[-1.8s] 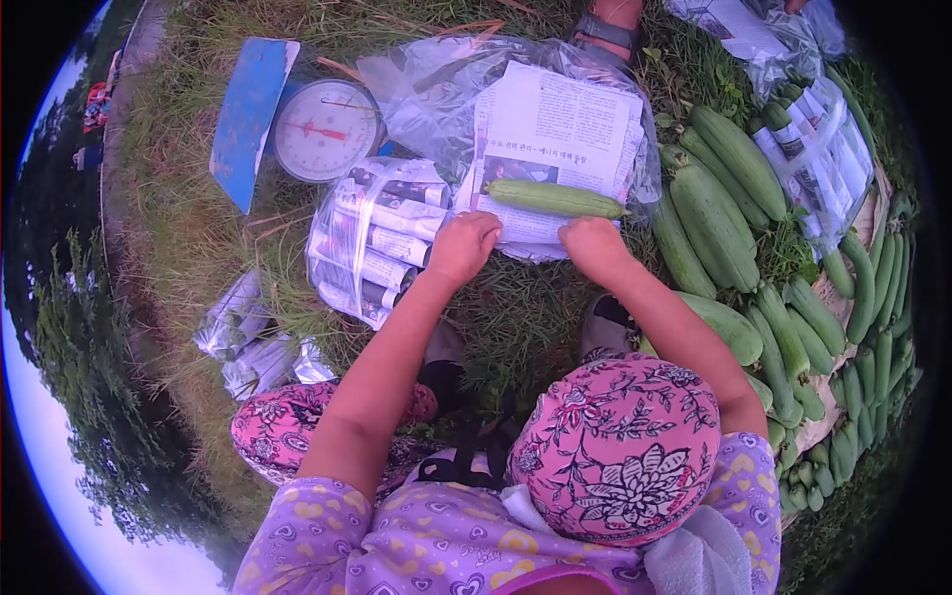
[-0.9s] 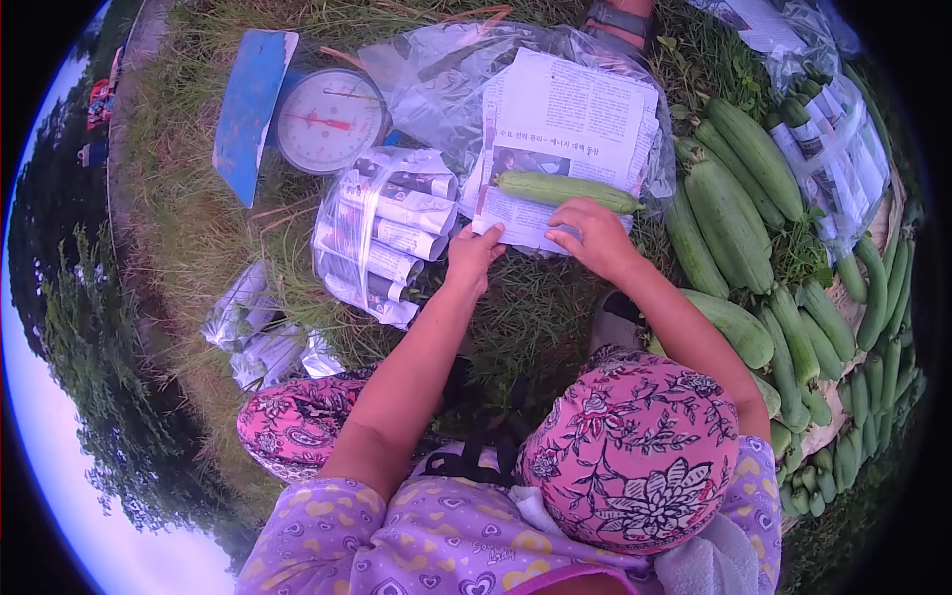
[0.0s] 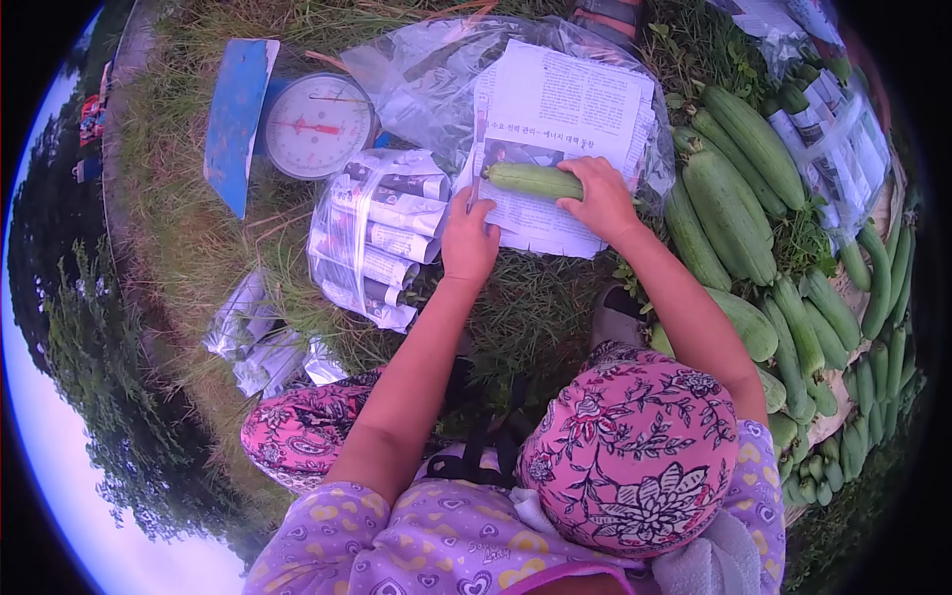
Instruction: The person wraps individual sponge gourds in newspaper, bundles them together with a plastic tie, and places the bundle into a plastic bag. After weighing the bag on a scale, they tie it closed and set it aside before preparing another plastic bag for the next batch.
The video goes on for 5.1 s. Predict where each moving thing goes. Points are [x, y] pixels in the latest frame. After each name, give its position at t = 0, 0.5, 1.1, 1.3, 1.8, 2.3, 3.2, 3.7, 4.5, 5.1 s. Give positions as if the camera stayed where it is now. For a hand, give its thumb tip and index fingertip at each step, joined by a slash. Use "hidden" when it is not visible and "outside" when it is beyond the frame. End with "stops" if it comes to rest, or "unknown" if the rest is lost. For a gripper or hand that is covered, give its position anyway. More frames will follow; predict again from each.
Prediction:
light green sponge gourd: [550, 183] [541, 189] [547, 180] [545, 177] [528, 200] [516, 225] [415, 249] [399, 259] [375, 240] hidden
newspaper sheet with green patch: [559, 143] [560, 135] [555, 136] [555, 135] [540, 178] [518, 216] [401, 260] [384, 269] [363, 248] [344, 241]
bundle of newspaper-wrapped gourds in plastic: [379, 234] [379, 234] [379, 234] [379, 234] [379, 234] [379, 234] [362, 241] [359, 245] [361, 240] [360, 236]
left hand: [491, 227]/[488, 206] [488, 219]/[489, 212] [493, 168]/[488, 164] [489, 166]/[477, 163] [514, 177]/[528, 178] [498, 188]/[495, 176] [358, 249]/[350, 243] [350, 247]/[351, 246] [364, 272]/[352, 269] [369, 274]/[362, 278]
right hand: [564, 200]/[564, 168] [555, 203]/[552, 178] [547, 199]/[537, 182] [546, 192]/[534, 172] [527, 197]/[532, 177] [547, 187]/[558, 190] [418, 284]/[412, 237] [410, 290]/[388, 263] [396, 277]/[387, 235] [373, 266]/[379, 234]

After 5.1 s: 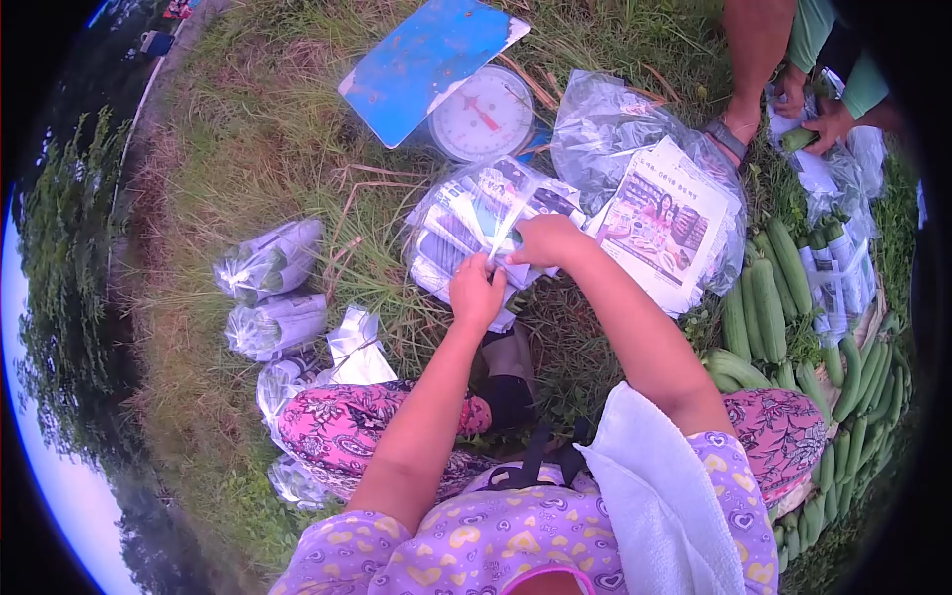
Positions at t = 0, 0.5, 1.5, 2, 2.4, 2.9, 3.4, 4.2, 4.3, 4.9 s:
newspaper sheet with green patch: [488, 226] [496, 228] [491, 224] [461, 214] [327, 1] outside outside hidden hidden hidden
bundle of newspaper-wrapped gourds in plastic: [488, 231] [490, 233] [494, 246] [503, 248] [409, 68] [397, 44] [408, 42] [419, 37] [429, 48] [429, 48]
left hand: [499, 267]/[487, 269] [485, 249]/[479, 272] [472, 241]/[457, 271] [428, 229]/[399, 286] [261, 1]/[228, 81] outside/[306, 34] outside/[331, 25] outside outside [662, 340]/[681, 307]
right hand: [516, 259]/[524, 235] [536, 190]/[529, 188] [549, 213]/[542, 209] [580, 189]/[574, 179] outside outside outside [837, 169]/[836, 152] [890, 295]/[893, 279] [795, 520]/[794, 518]

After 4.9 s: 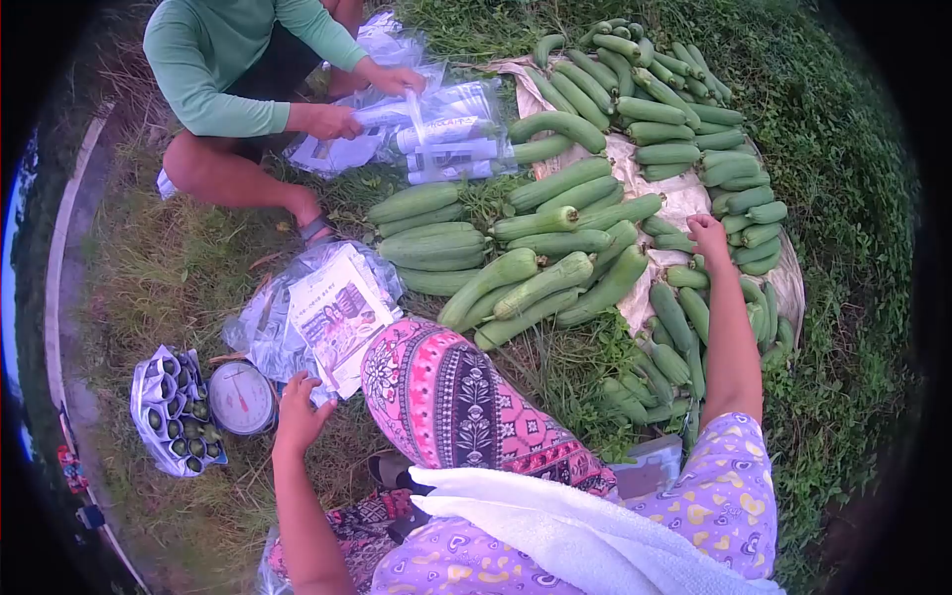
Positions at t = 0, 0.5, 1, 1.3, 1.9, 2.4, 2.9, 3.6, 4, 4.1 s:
thick green sponge gourd: hidden hidden hidden hidden [520, 131] [336, 336] stops
left hand: [328, 404]/[314, 383] [352, 421]/[343, 404] [362, 422]/[353, 417] [349, 392]/[343, 381] [351, 394]/[342, 372] [345, 387]/[348, 396] [344, 368]/[344, 368] [340, 363]/[338, 362] stops
right hand: [687, 222]/[687, 221] [632, 148]/[637, 152] [661, 142]/[656, 156] [654, 137]/[648, 150] [513, 187]/[513, 154] [369, 318]/[342, 311] [362, 341]/[352, 338] stops

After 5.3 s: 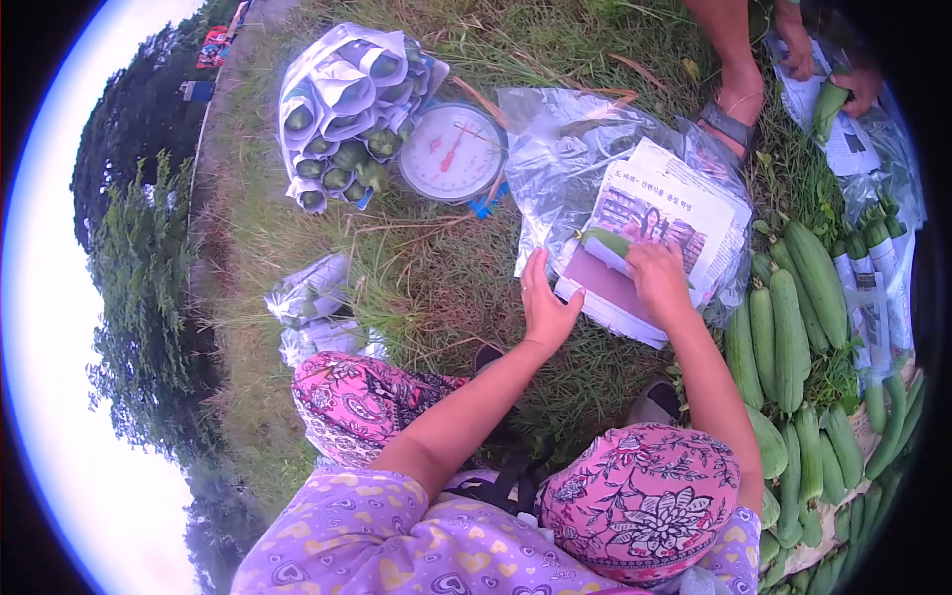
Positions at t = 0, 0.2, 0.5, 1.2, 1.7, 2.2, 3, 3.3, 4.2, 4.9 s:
bundle of newspaper-wrapped gourds in plastic: [354, 116] [354, 116] [354, 116] [354, 116] [354, 116] [354, 116] [344, 106] [342, 107] [330, 115] [337, 115]
thick green sponge gourd: [625, 250] [626, 253] [641, 254] [642, 249] [608, 256] [309, 230] [253, 198] [258, 189] [274, 165] hidden
newspaper sheet with colour photo: [657, 226] [653, 226] [662, 227] [658, 228] [628, 241] [429, 152] [329, 142] [328, 138] [334, 126] hidden
left hand: [578, 292]/[543, 251] [596, 269]/[573, 221] [608, 241]/[599, 230] [615, 242]/[621, 247] [592, 214]/[598, 200] [269, 179]/[300, 157] [283, 150]/[284, 152] [270, 147]/[282, 146] [254, 161]/[262, 155] [259, 167]/[268, 163]
right hand: [632, 271]/[630, 264] [639, 248]/[639, 244] [649, 242]/[650, 235] [636, 267]/[636, 234] [624, 242]/[635, 207] [320, 319]/[317, 213] [274, 231]/[244, 175] [287, 214]/[246, 176] [289, 199]/[288, 149] [288, 169]/[293, 140]

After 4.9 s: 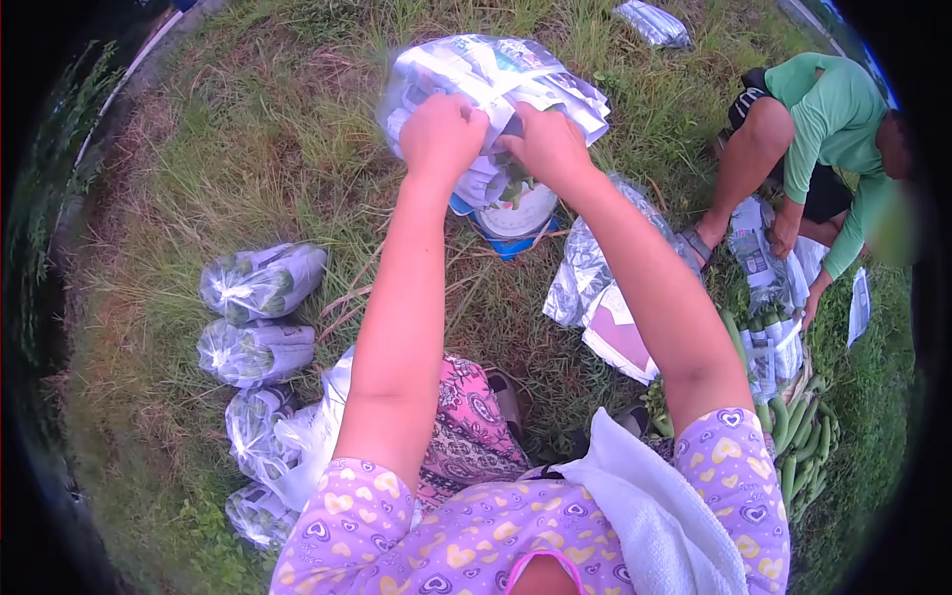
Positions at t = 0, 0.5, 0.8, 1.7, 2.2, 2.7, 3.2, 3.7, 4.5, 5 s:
short green sponge gourd: hidden hidden hidden [732, 518] [732, 518] [729, 512] [756, 533] [716, 543] [709, 535] [709, 535]
left hand: [473, 112]/[464, 113] [469, 80]/[450, 79] [576, 124]/[554, 112] [645, 393]/[639, 379] [629, 392]/[622, 380] [616, 403]/[608, 390] [623, 392]/[615, 380] [623, 389]/[616, 377] [596, 404]/[587, 393] [603, 398]/[596, 387]
right hand: [503, 142]/[521, 120] [772, 335]/[779, 298] [775, 454]/[789, 426] [740, 505]/[739, 500] [706, 569]/[705, 567] [720, 510]/[730, 510] [761, 536]/[756, 543] [730, 546]/[716, 551] [723, 495]/[736, 486] [737, 480]/[748, 476]

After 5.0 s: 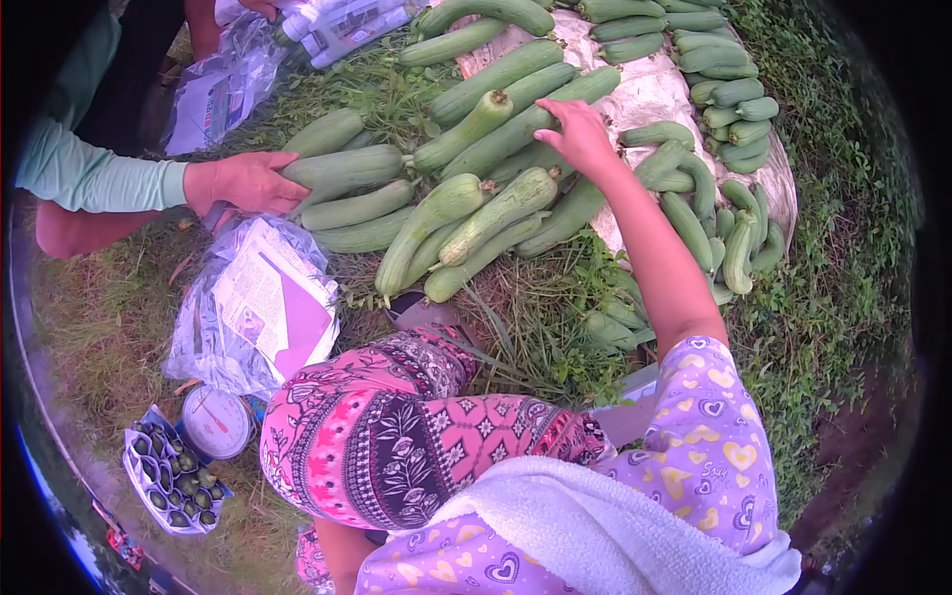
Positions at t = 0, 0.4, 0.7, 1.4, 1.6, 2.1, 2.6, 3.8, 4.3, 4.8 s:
slender green sponge gourd: hidden [684, 285] [684, 285] [684, 285] [684, 285] [694, 297] [687, 202] [286, 327] stops
newspaper sheet with purple patch: [275, 300] [275, 300] [275, 300] [275, 300] [275, 300] [275, 300] [275, 300] [256, 323] stops
left hand: [334, 420]/[329, 416] [329, 413]/[323, 409] [326, 413]/[320, 408] [325, 414]/[318, 408] [325, 413]/[318, 408] [325, 411]/[319, 405] [321, 395]/[315, 391] [290, 378]/[290, 371] [296, 372]/[290, 364] [295, 369]/[292, 363]
right hand: [542, 136]/[543, 104] [518, 269]/[511, 252] [532, 329]/[524, 315] [695, 321]/[695, 324] [690, 311]/[690, 313] [707, 313]/[709, 311] [704, 269]/[684, 219] [320, 330]/[320, 325] stops

